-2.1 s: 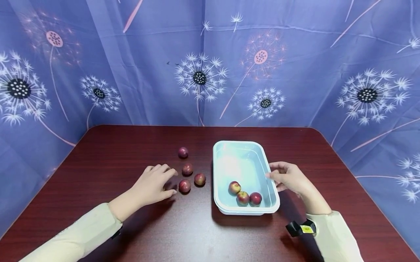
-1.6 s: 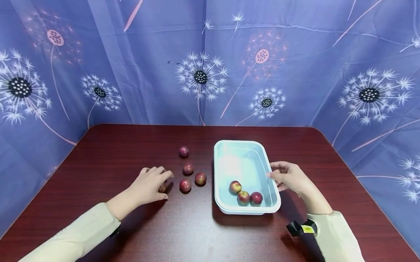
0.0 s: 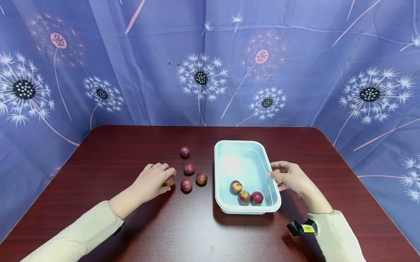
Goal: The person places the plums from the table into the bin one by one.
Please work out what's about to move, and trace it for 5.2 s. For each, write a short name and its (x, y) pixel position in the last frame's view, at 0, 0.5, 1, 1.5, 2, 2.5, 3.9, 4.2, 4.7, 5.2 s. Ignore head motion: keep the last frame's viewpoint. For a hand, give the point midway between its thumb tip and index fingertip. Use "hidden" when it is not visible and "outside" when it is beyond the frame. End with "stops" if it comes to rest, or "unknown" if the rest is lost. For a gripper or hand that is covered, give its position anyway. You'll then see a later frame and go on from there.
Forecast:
red-yellow plum: (169, 181) (174, 176) (185, 168) (197, 159) (212, 155) (223, 156) (234, 170) (234, 170) (232, 172) (229, 167)
left hand: (174, 183) (179, 179) (190, 169) (203, 161) (217, 157) (228, 158) (237, 171) stops

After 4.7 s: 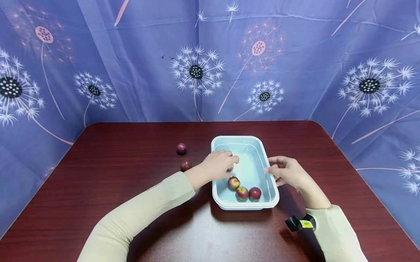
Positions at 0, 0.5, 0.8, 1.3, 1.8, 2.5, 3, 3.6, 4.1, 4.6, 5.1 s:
red-yellow plum: (229, 168) (226, 164) (224, 161) (221, 156) stops
red-yellow plum: (198, 177) (198, 177) (198, 177) (198, 177) (198, 177) (198, 177) (198, 177) (200, 177) (199, 175) (197, 165) (200, 155)
left hand: (236, 170) (237, 169) (237, 165) (233, 158) (219, 159) (205, 170) (203, 175) (203, 178) (203, 177) (201, 167) (204, 157)

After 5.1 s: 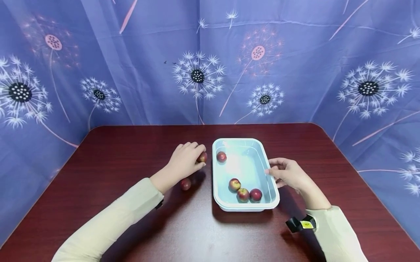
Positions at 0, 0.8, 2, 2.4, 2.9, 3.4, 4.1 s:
red-yellow plum: (201, 156) (218, 152) (242, 169) (246, 175) (247, 178) (248, 183) (248, 183)
left hand: (205, 159) (223, 154) (246, 171) (250, 176) (250, 180) (251, 180) (253, 176)

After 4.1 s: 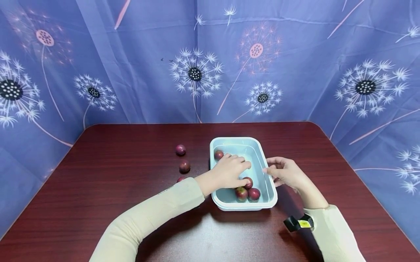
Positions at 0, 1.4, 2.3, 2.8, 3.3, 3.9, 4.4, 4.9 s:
red plum: (182, 181) (182, 181) (182, 181) (182, 181) (183, 184) (182, 181) (185, 173) (193, 169)
left hand: (251, 175) (228, 168) (199, 176) (190, 184) (184, 186) (185, 182) (189, 175) (197, 171)

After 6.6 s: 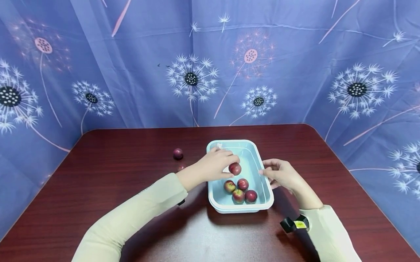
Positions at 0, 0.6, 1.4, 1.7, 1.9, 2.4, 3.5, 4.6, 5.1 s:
left hand: (238, 171) (235, 173) (235, 176) (236, 175) (236, 174) (239, 170) (200, 137) (184, 152) (182, 153)

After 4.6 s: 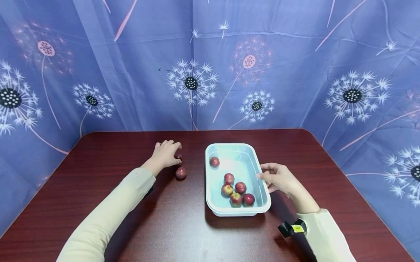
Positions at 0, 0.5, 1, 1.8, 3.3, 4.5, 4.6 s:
dark purple plum: (178, 155) (178, 156) (178, 156) (177, 151) (209, 143) (236, 161) (236, 164)
left hand: (183, 155) (181, 156) (181, 157) (181, 152) (212, 144) (239, 163) (240, 165)

